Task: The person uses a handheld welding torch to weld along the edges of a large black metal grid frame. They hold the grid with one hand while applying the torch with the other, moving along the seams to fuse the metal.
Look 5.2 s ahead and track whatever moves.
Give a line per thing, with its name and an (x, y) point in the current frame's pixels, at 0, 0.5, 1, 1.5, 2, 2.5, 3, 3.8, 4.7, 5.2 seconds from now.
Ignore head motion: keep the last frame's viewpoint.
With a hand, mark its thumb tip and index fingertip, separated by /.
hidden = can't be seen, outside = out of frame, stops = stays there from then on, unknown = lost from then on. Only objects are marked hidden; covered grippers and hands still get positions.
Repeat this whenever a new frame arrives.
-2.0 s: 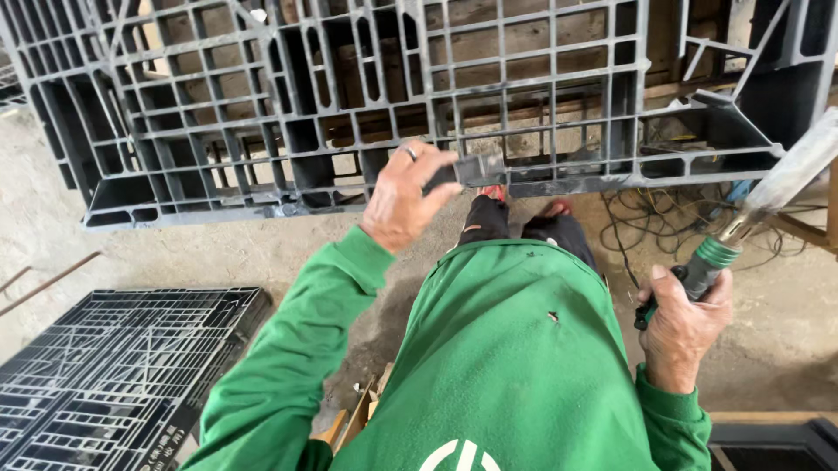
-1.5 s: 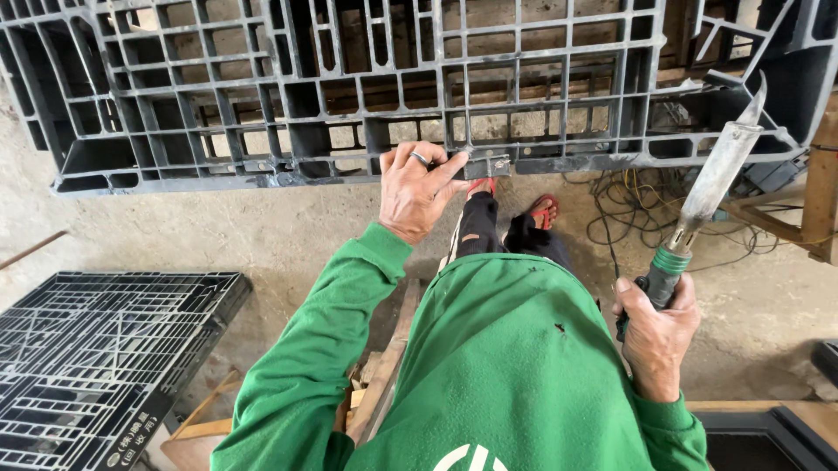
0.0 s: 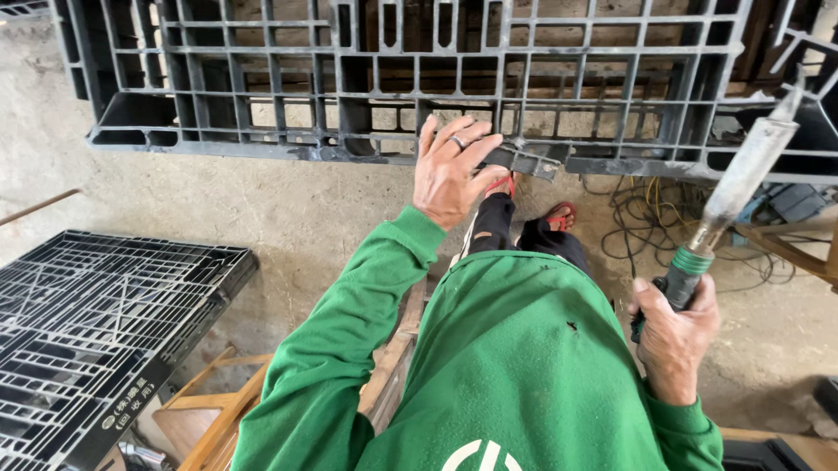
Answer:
soldering iron with green handle: (711, 229) (716, 236) (702, 227) (722, 223) (714, 222) (675, 194) (644, 220) (631, 236) (632, 243) (593, 236)
small dark plastic strip: (516, 158) (532, 155) (534, 157) (529, 155) (527, 158) (533, 173) (526, 172) (529, 129) (553, 113) (525, 104)
left hand: (504, 171)/(496, 134) (506, 170)/(499, 146) (514, 170)/(513, 143) (505, 170)/(501, 145) (505, 172)/(503, 144) (513, 190)/(509, 162) (505, 184)/(502, 158) (516, 143)/(501, 121) (523, 116)/(521, 98) (511, 107)/(512, 89)
right hand: (642, 283)/(669, 281) (643, 284)/(668, 284) (632, 279)/(656, 277) (645, 277)/(670, 277) (643, 275)/(669, 273) (619, 253)/(642, 252) (601, 279)/(619, 274) (564, 278)/(584, 280) (566, 283)/(586, 283) (572, 301)/(611, 271)

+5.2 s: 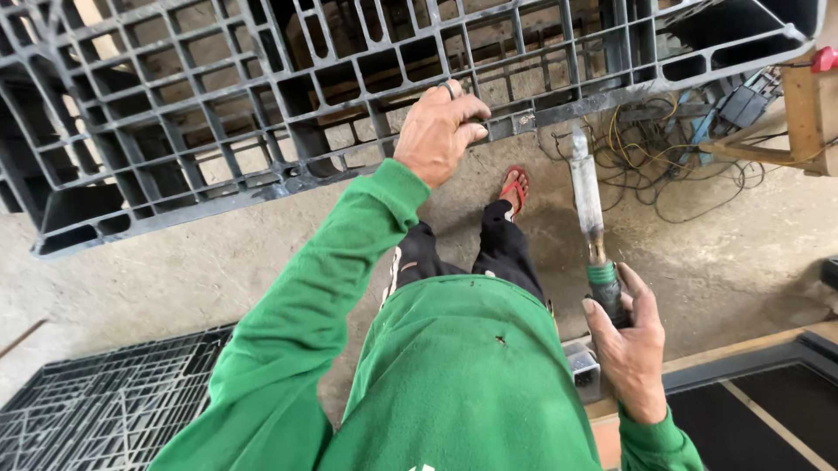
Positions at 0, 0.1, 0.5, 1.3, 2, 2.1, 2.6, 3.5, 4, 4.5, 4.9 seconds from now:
soldering iron with green handle: (594, 237) (592, 241) (597, 245) (630, 244) (542, 251) (544, 247) (586, 213) (590, 173) (579, 175) (573, 183) (572, 184)
small dark plastic strip: (498, 128) (497, 132) (488, 137) (462, 154) (462, 156) (465, 157) (463, 162) (439, 164) (434, 172) (442, 172) (438, 177)
left hand: (484, 134)/(482, 117) (487, 134)/(483, 121) (486, 143)/(476, 141) (441, 182)/(447, 171) (436, 177)/(442, 167) (438, 176)/(445, 167) (436, 184)/(439, 179) (423, 169)/(397, 180) (422, 182)/(416, 177) (422, 177)/(422, 180) (412, 178)/(421, 177)
right hand: (589, 306)/(620, 268) (589, 306)/(614, 269) (595, 306)/(619, 272) (609, 304)/(629, 274) (556, 312)/(533, 291) (558, 312)/(537, 287) (616, 268)/(619, 226) (646, 216)/(635, 170) (634, 218)/(622, 173) (616, 229)/(609, 186) (615, 227)/(611, 186)

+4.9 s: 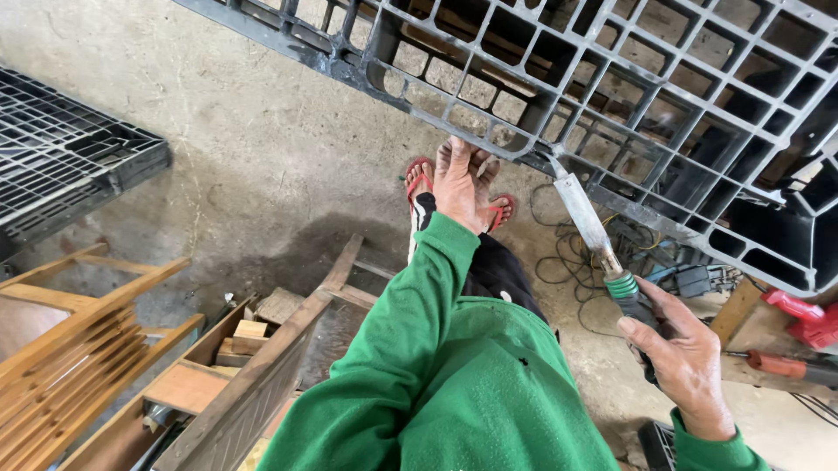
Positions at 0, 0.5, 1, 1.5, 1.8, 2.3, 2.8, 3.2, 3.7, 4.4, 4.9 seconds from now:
soldering iron with green handle: (606, 256) (643, 264) (656, 263) (670, 264) (657, 263) (652, 261) (644, 260) (649, 262) (641, 280) (591, 330) (594, 316)
small dark plastic strip: (482, 157) (493, 199) (551, 162) (546, 164) (528, 159) (514, 149) (514, 151) (518, 150) (529, 155) (614, 178) (633, 186)
left hand: (458, 139)/(463, 143) (479, 187)/(470, 186) (531, 155)/(522, 163) (526, 156)/(519, 162) (504, 161)/(500, 167) (491, 148)/(482, 159) (494, 145)/(486, 158) (496, 149)/(491, 151) (509, 149)/(502, 154) (608, 170)/(599, 146) (613, 180)/(632, 146)
right hand: (622, 323)/(639, 281) (645, 331)/(662, 286) (650, 341)/(675, 294) (659, 344)/(686, 297) (645, 340)/(669, 292) (639, 340)/(665, 292) (635, 340)/(661, 289) (635, 340)/(660, 294) (611, 354)/(636, 311) (567, 390)/(577, 357) (562, 367)/(578, 343)

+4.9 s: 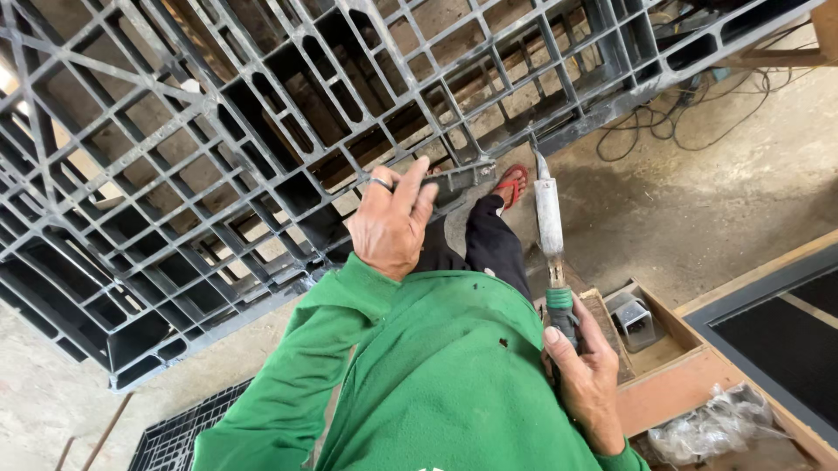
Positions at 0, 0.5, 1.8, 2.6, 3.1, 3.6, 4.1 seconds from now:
soldering iron with green handle: (554, 264) (554, 263) (546, 248) stops
small dark plastic strip: (453, 181) (445, 171) (439, 167) stops
left hand: (435, 191)/(421, 161) (437, 195)/(411, 151) stops
right hand: (550, 333)/(564, 292) (550, 332)/(569, 293) (543, 321)/(569, 279) (537, 317)/(562, 276) stops

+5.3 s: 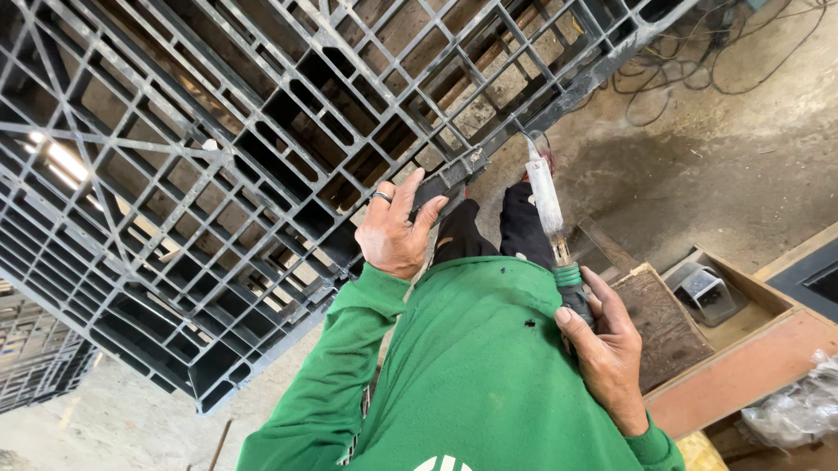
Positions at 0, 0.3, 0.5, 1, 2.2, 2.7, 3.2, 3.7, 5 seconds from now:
soldering iron with green handle: (558, 242) (548, 237) (542, 234) (535, 237) (548, 229) (652, 230) (669, 227) (689, 227) (674, 219)
small dark plastic strip: (448, 177) (443, 175) (444, 175) (441, 172) (442, 163) (490, 172) (528, 164) (534, 166) (541, 171)
left hand: (443, 200)/(416, 171) (438, 197)/(412, 170) (438, 197)/(411, 170) (432, 197)/(408, 169) (433, 190)/(410, 165) (481, 202)/(459, 177) (525, 195)/(501, 172) (531, 197)/(506, 172) (534, 199)/(517, 177)
right hand: (561, 314)/(583, 269) (549, 308)/(572, 264) (540, 307)/(564, 264) (530, 307)/(556, 266) (550, 301)/(572, 258) (646, 300)/(665, 255) (680, 301)/(690, 249) (698, 300)/(707, 248) (687, 292)/(687, 238)

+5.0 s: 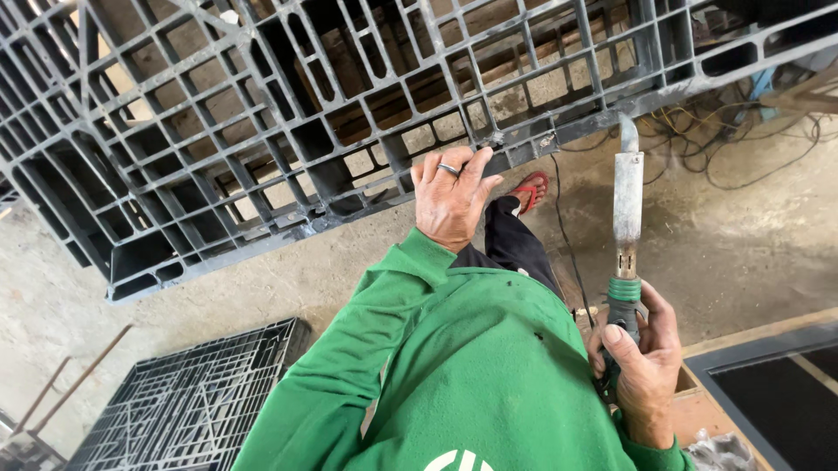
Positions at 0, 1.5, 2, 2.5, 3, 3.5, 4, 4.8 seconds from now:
soldering iron with green handle: (626, 254) (606, 251) (606, 243) (601, 234) (609, 247) (620, 264) (626, 261) (619, 258)
small dark plastic strip: (515, 154) (532, 150) (528, 151) (525, 152) (534, 158) (547, 166) stops
left hand: (499, 184)/(488, 149) (504, 181)/(507, 141) (505, 181)/(506, 143) (508, 180)/(502, 145) (514, 184)/(511, 151) (518, 190)/(520, 157) (521, 189)/(519, 156) (522, 183)/(520, 152)
right hand: (609, 328)/(632, 281) (614, 316)/(633, 279) (615, 307)/(634, 268) (605, 299)/(626, 260) (608, 307)/(634, 271) (620, 321)/(644, 287) (628, 318)/(649, 284) (620, 315)/(643, 278)

